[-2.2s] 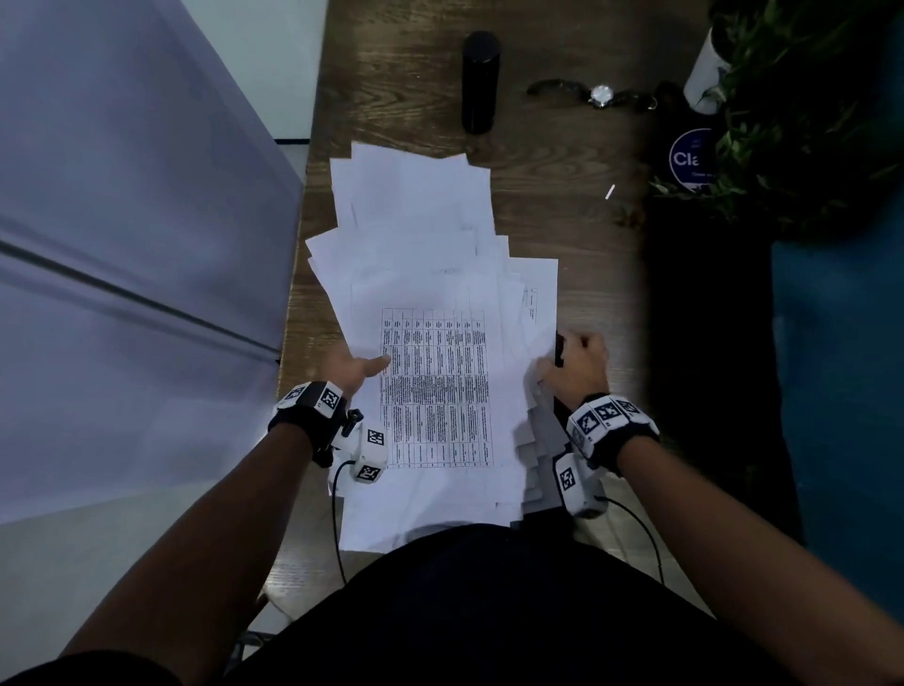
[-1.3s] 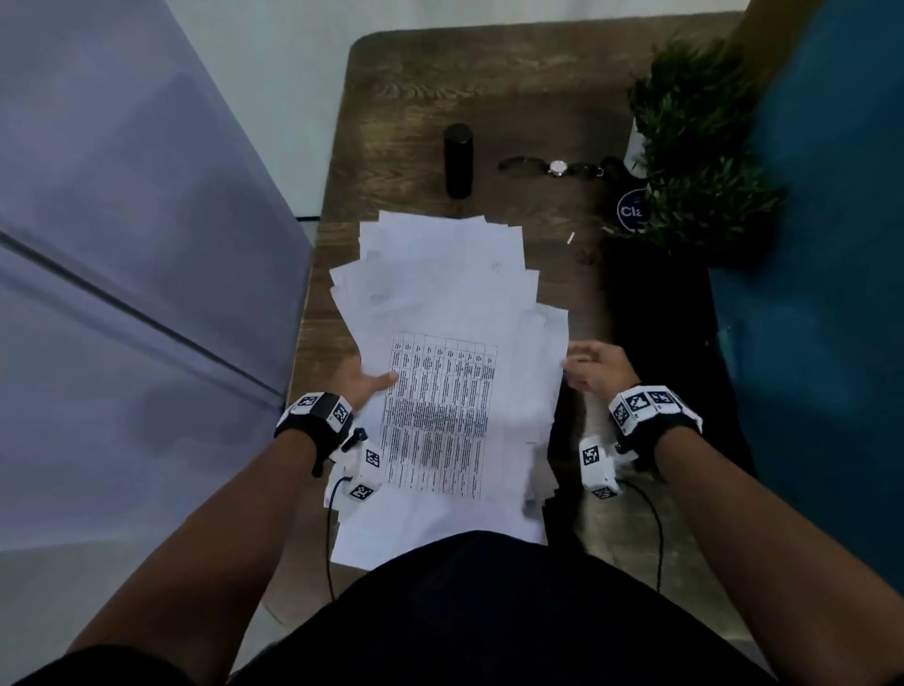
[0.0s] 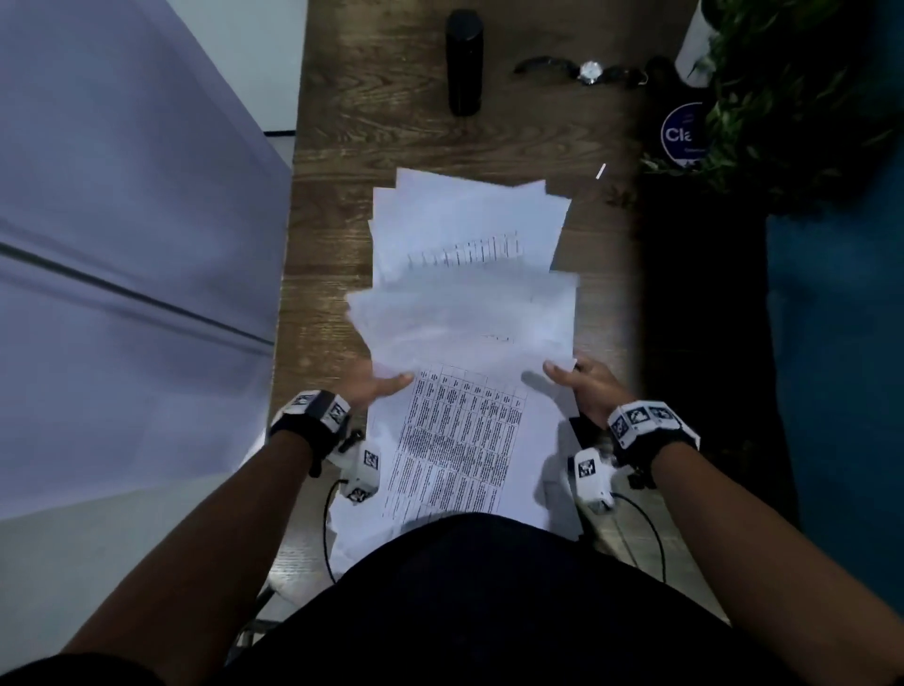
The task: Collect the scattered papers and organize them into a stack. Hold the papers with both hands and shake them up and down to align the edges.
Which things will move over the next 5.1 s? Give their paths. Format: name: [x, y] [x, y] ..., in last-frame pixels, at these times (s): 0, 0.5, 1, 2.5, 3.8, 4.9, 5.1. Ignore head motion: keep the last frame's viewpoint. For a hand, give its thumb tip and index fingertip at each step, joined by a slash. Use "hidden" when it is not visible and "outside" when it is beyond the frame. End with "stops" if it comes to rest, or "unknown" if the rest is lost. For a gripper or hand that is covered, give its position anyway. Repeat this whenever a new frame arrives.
stack of white printed papers: [463, 375] [490, 292] [555, 94] [508, 190] [530, 211] [561, 203] [579, 190]
left hand: [422, 369]/[411, 367] [432, 298]/[422, 303] [419, 205]/[425, 190] [455, 268]/[417, 234] [468, 272]/[435, 229] [498, 252]/[465, 205] [467, 159]/[435, 122]
right hand: [538, 366]/[538, 360] [541, 318]/[571, 287] [632, 222]/[656, 179] [578, 301]/[588, 251] [603, 263]/[626, 212] [636, 248]/[664, 203] [719, 161]/[714, 161]

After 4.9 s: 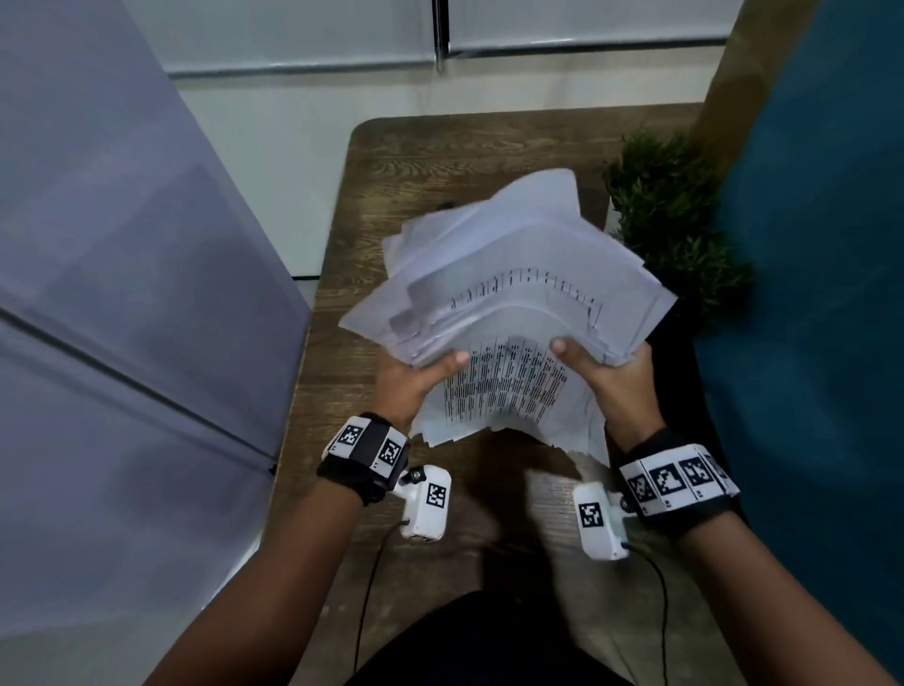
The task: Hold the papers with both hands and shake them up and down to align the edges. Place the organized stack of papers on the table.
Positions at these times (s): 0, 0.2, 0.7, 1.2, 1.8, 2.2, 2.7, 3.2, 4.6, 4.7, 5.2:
stack of white printed papers: [508, 318] [515, 309] [514, 306] [520, 298] [504, 430] [494, 455] [529, 393] [519, 409] [528, 411] [525, 406] [525, 384]
left hand: [470, 351]/[447, 321] [446, 292]/[427, 272] [430, 301]/[420, 297] [476, 341]/[454, 307] [471, 435]/[456, 427] [470, 465]/[457, 454] [405, 367]/[378, 289] [417, 425]/[409, 399] [508, 413]/[512, 369] [497, 378]/[504, 368] [444, 357]/[442, 357]
right hand: [557, 344]/[572, 317] [590, 292]/[592, 292] [570, 295]/[582, 296] [552, 345]/[579, 315] [541, 385]/[547, 367] [540, 472]/[544, 468] [564, 375]/[575, 356] [545, 389]/[531, 367] [558, 416]/[549, 401] [549, 405]/[547, 391] [620, 409]/[640, 357]

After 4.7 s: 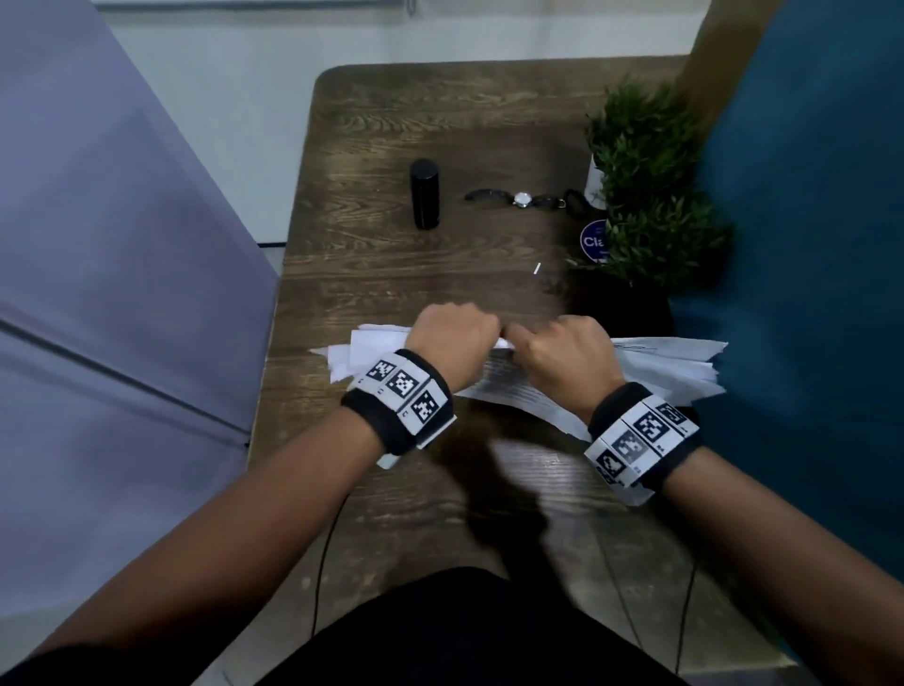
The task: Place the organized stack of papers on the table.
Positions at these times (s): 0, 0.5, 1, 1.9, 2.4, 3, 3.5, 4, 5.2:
stack of white printed papers: [506, 373] [506, 350] [508, 353] [520, 379] [531, 320] [512, 364] [512, 346] stops
left hand: [477, 345]/[484, 335] [421, 325]/[419, 324] [358, 328]/[349, 296] [379, 379]/[382, 375] [427, 342]/[419, 313] [431, 379]/[419, 359] [432, 355]/[415, 332] [417, 293]/[415, 299] [422, 293]/[407, 314]
right hand: [530, 372]/[528, 357] [601, 374]/[622, 321] [609, 362]/[617, 336] [685, 337]/[666, 311] [601, 343]/[627, 306] [569, 387]/[583, 358] [594, 338]/[599, 324] [599, 318]/[601, 317] [602, 307]/[599, 315]

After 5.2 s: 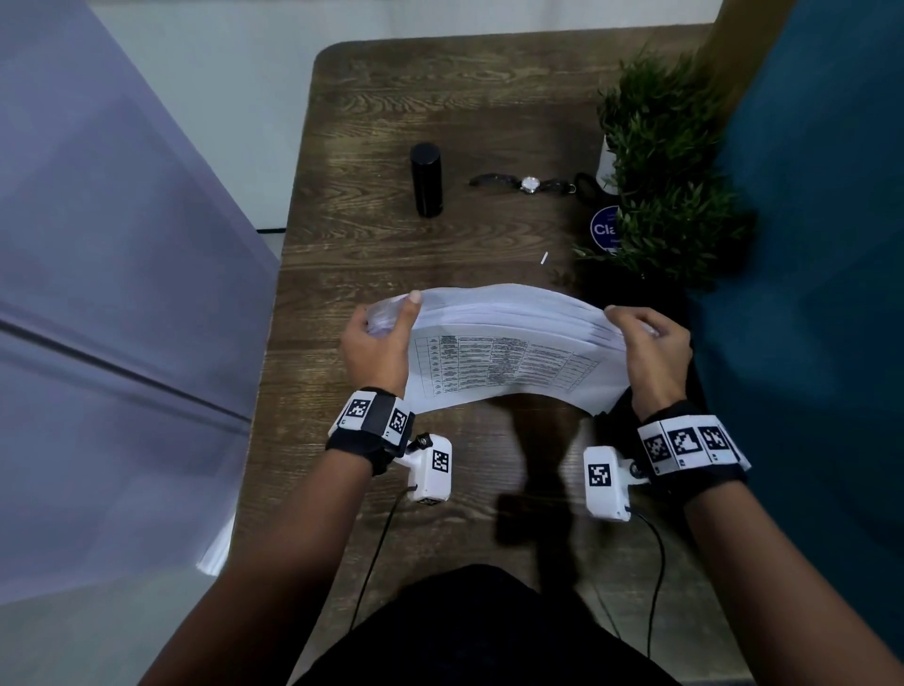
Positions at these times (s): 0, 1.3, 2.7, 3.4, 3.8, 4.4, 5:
left hand: [416, 291]/[402, 312] [404, 317]/[393, 308] [417, 373]/[404, 344] [406, 275]/[397, 302] [386, 280]/[388, 305] [354, 272]/[406, 287] [422, 273]/[400, 290]
right hand: [610, 306]/[606, 313] [613, 372]/[617, 344] [601, 443]/[595, 412] [577, 387]/[596, 361] [583, 366]/[599, 338] stops

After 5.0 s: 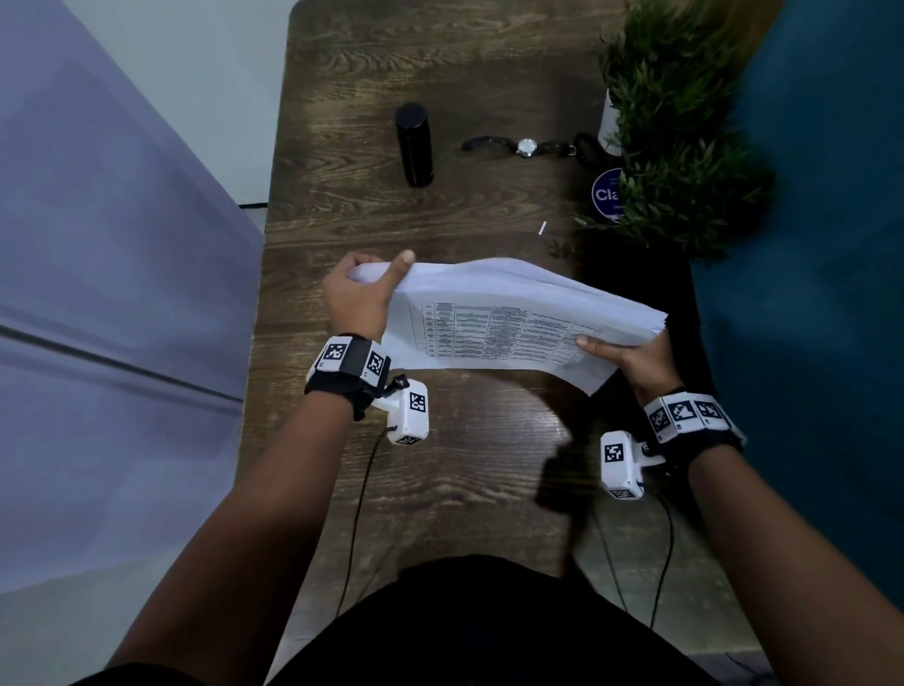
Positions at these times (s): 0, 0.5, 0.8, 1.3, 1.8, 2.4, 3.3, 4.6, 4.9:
stack of white printed papers: [511, 320] [519, 323] [522, 328] [489, 305] [496, 266] [499, 271] [503, 294] [493, 305] [491, 313]
left hand: [407, 251]/[385, 270] [387, 244]/[399, 263] [420, 324]/[410, 300] [481, 242]/[486, 234] [450, 264]/[428, 214] [460, 262]/[418, 266] [432, 213]/[426, 246] [452, 267]/[424, 252] [444, 254]/[431, 245]
right hand: [578, 343]/[596, 311] [584, 344]/[603, 310] [591, 339]/[605, 317] [494, 295]/[508, 261] [540, 283]/[570, 229] [542, 287]/[567, 245] [583, 199]/[574, 228] [534, 317]/[558, 254] [544, 302]/[559, 277]

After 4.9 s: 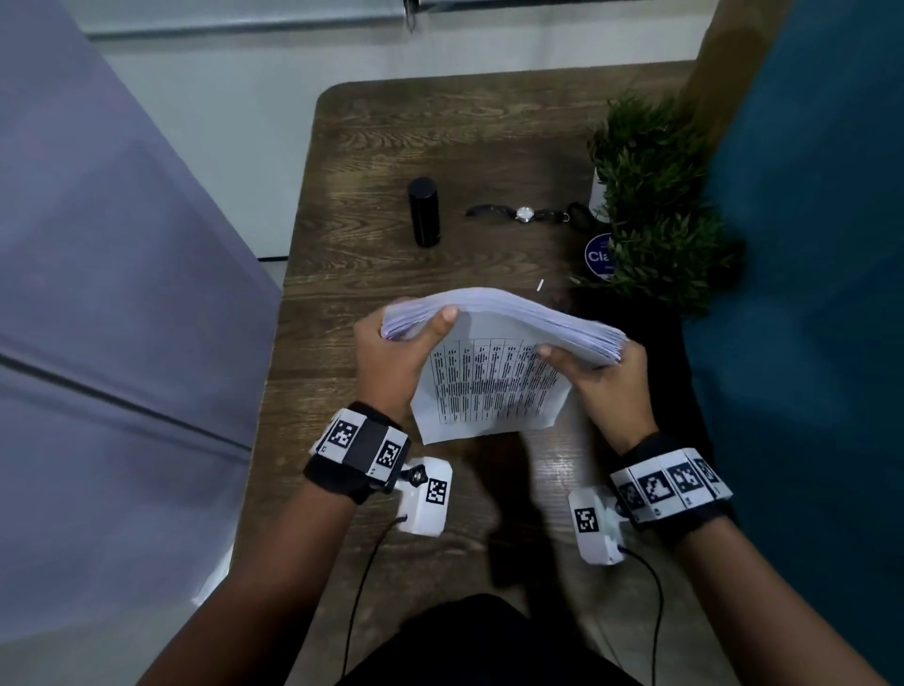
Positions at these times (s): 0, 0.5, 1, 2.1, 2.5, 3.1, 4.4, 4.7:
stack of white printed papers: [494, 362] [490, 360] [498, 360] [507, 345] [507, 339] [485, 347] [478, 354] [480, 352]
left hand: [453, 310]/[443, 302] [438, 297]/[424, 301] [463, 332]/[446, 301] [461, 281]/[462, 300] [470, 356]/[461, 334] [433, 290]/[434, 261] [413, 368]/[399, 354] [392, 334]/[397, 349]
right hand: [542, 353]/[555, 332] [527, 353]/[541, 314] [532, 352]/[551, 325] [554, 277]/[553, 291] [528, 361]/[544, 333] [530, 342]/[545, 347] [539, 384]/[553, 363] [562, 335]/[561, 339]

